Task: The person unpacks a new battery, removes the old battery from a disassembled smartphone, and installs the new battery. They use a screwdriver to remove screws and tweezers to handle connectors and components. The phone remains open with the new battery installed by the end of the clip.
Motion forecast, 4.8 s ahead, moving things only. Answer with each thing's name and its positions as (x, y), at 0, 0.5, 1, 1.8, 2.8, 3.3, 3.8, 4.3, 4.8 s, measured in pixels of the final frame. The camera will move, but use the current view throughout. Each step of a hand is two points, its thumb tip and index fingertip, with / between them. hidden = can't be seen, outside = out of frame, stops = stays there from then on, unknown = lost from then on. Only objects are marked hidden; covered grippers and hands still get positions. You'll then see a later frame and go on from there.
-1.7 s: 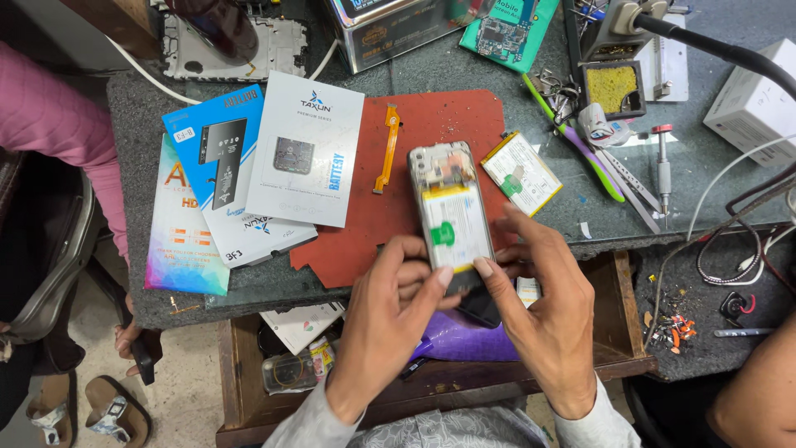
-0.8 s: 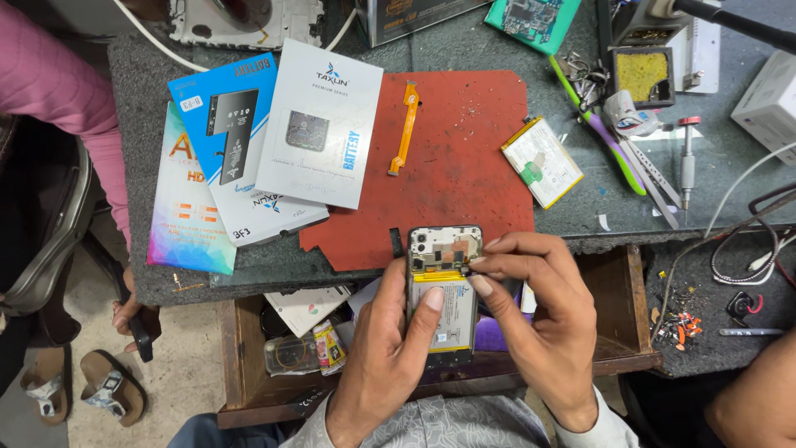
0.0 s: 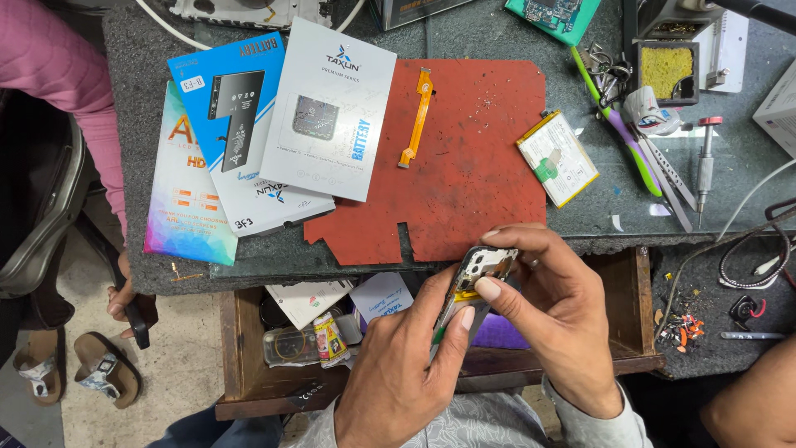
opened smartphone: (470, 296) (480, 306) (474, 299) (458, 289) (449, 298) stops
left hand: (466, 313)/(463, 262) (469, 320)/(468, 274) (462, 314)/(461, 265) (462, 287)/(443, 262) (458, 289)/(442, 274) (458, 289)/(442, 274) (459, 288)/(437, 279) (458, 291)/(439, 278) (459, 288)/(439, 286)
right hand: (482, 288)/(489, 245) (489, 299)/(497, 253) (471, 296)/(488, 251) (495, 281)/(509, 258) (485, 286)/(507, 275) (483, 283)/(508, 275) (483, 286)/(523, 283) (476, 291)/(527, 269) (474, 292)/(533, 277)

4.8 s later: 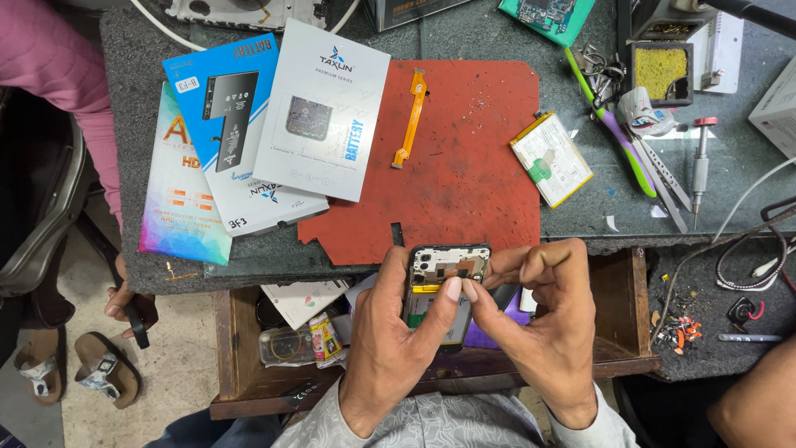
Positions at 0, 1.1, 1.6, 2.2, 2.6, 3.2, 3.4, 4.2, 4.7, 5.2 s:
opened smartphone: (443, 296) (430, 297) (444, 246) (476, 215) (472, 218) (463, 222) (439, 229) (407, 196) (401, 210) (402, 219)
metal tweezers: (662, 190) (662, 190) (662, 190) (662, 190) (662, 190) (662, 190) (662, 190) (677, 185) (636, 261) (584, 243)
left hand: (453, 285)/(433, 283) (439, 271)/(426, 249) (398, 256)/(397, 218) (423, 269)/(404, 233) (434, 243)/(433, 223) (454, 234)/(429, 192) (439, 233)/(416, 167) (409, 195)/(394, 160) (393, 207)/(382, 147) (391, 208)/(389, 148)
right hand: (468, 290)/(527, 273) (474, 313)/(486, 284) (491, 303)/(538, 228) (538, 248)/(519, 222) (540, 239)/(523, 212) (510, 240)/(520, 222) (478, 268)/(492, 245) (672, 198)/(697, 190) (622, 262)/(659, 251) (498, 236)/(499, 212)

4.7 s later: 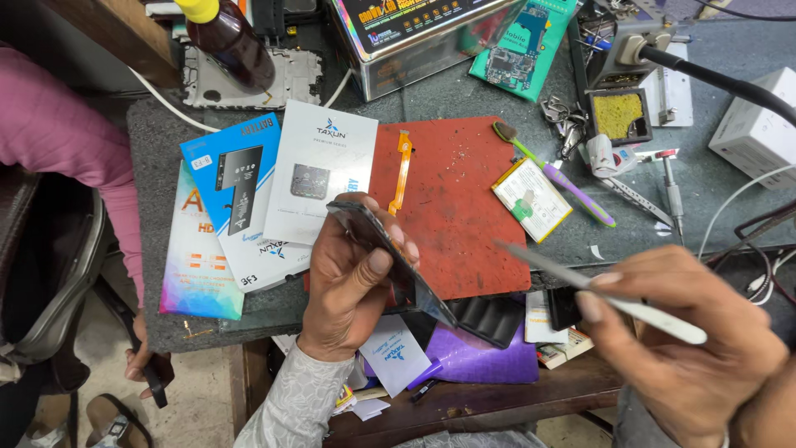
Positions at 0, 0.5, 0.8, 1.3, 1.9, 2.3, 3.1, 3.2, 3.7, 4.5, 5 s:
opened smartphone: (392, 261) (393, 269) (380, 282) (360, 296) (385, 275) (390, 267) (392, 266) (392, 266) (423, 253) (411, 224) (411, 227)
metal tweezers: (603, 294) (558, 280) (560, 283) (536, 355) (556, 335) (537, 293) (539, 302) (539, 297) (559, 247) (550, 232) (550, 233)
left hand: (384, 259)/(373, 207) (382, 260)/(379, 207) (363, 274)/(369, 211) (326, 291)/(365, 211) (370, 266)/(366, 223) (384, 254)/(377, 218) (390, 254)/(381, 214) (391, 253)/(382, 213) (420, 215)/(411, 190) (421, 199)/(414, 177) (422, 201)/(418, 181)
right hand: (593, 295)/(622, 283) (482, 278)/(481, 257) (481, 294)/(495, 269) (446, 353)/(460, 323) (468, 328)/(491, 308) (464, 289)/(483, 269) (463, 287)/(481, 273) (463, 285)/(481, 271) (486, 239)/(509, 232) (487, 221)/(509, 221) (490, 222)/(508, 225)

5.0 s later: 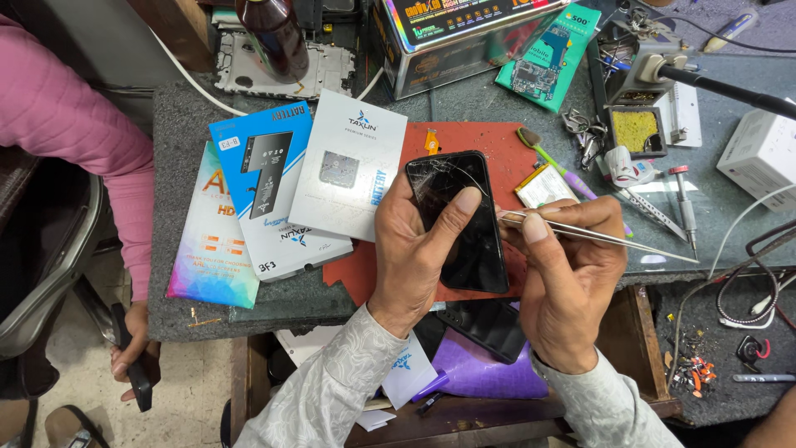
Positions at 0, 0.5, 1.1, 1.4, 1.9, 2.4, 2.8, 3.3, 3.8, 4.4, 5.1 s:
metal tweezers: (595, 236) (598, 237) (603, 242) (601, 243) (602, 246) stops

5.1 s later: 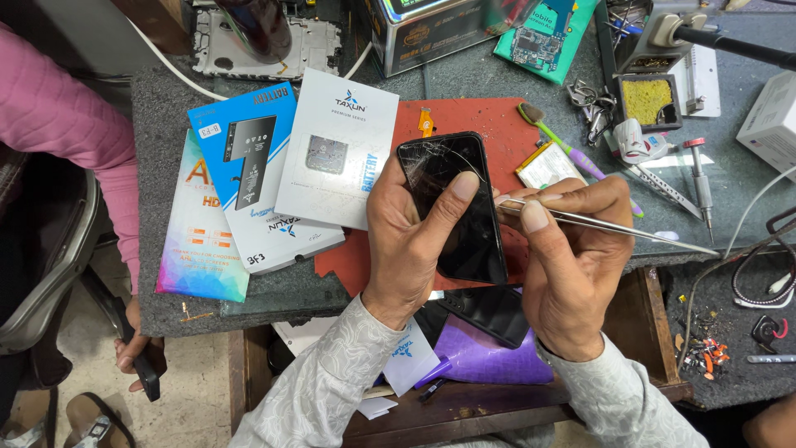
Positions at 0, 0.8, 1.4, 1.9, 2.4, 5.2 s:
opened smartphone: (451, 208) (452, 209) (454, 208) (471, 215) (530, 193) (474, 237)
metal tweezers: (607, 227) (609, 227) (607, 216) (560, 298) (632, 282) (563, 292)
left hand: (471, 183)/(458, 161) (469, 184)/(456, 162) (466, 179)/(452, 157) (456, 184)/(453, 155) (381, 194)/(312, 113) unknown
right hand: (532, 211)/(559, 212) (532, 213)/(556, 213) (542, 204)/(558, 203) (503, 283)/(527, 239) (564, 238)/(578, 218) (528, 271)/(524, 249)

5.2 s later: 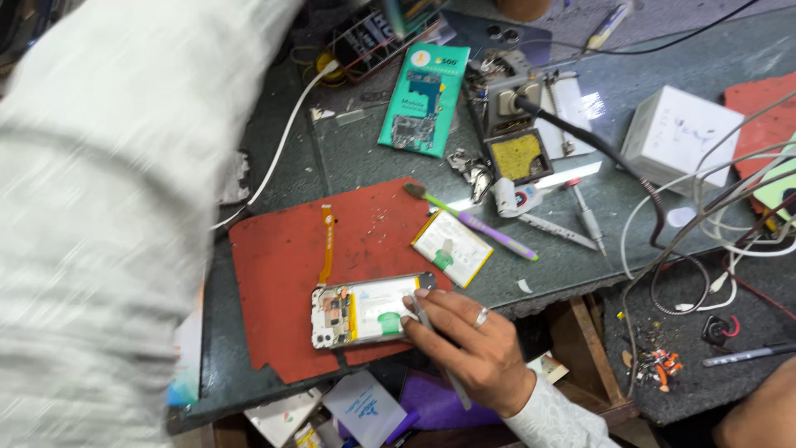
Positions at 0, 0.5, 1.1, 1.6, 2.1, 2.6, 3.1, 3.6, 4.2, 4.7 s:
opened smartphone: (372, 310) (390, 300) (364, 313) (352, 329) (349, 313) (351, 313) (352, 318) (354, 319) (340, 319) (337, 317)
metal tweezers: (439, 351) (426, 314) (434, 356) (422, 365) (421, 347) (480, 329) (366, 154) (375, 162) stops
silver screwdriver with red cap: (587, 217) (587, 217) (587, 217) (587, 217) (587, 217) (587, 217) (587, 217) (586, 202) (474, 262) (426, 279)
orange flex cable: (327, 245) (327, 245) (327, 245) (312, 252) (300, 240) (288, 228) stops
right hand: (422, 332)/(410, 315) (422, 326)/(413, 308) (415, 334)/(398, 316) (397, 341)/(376, 326) (397, 321)/(378, 311) (465, 297)/(437, 269) (391, 177)/(389, 163) (584, 219)/(593, 205) (467, 277)/(485, 243) (416, 286)/(408, 249)

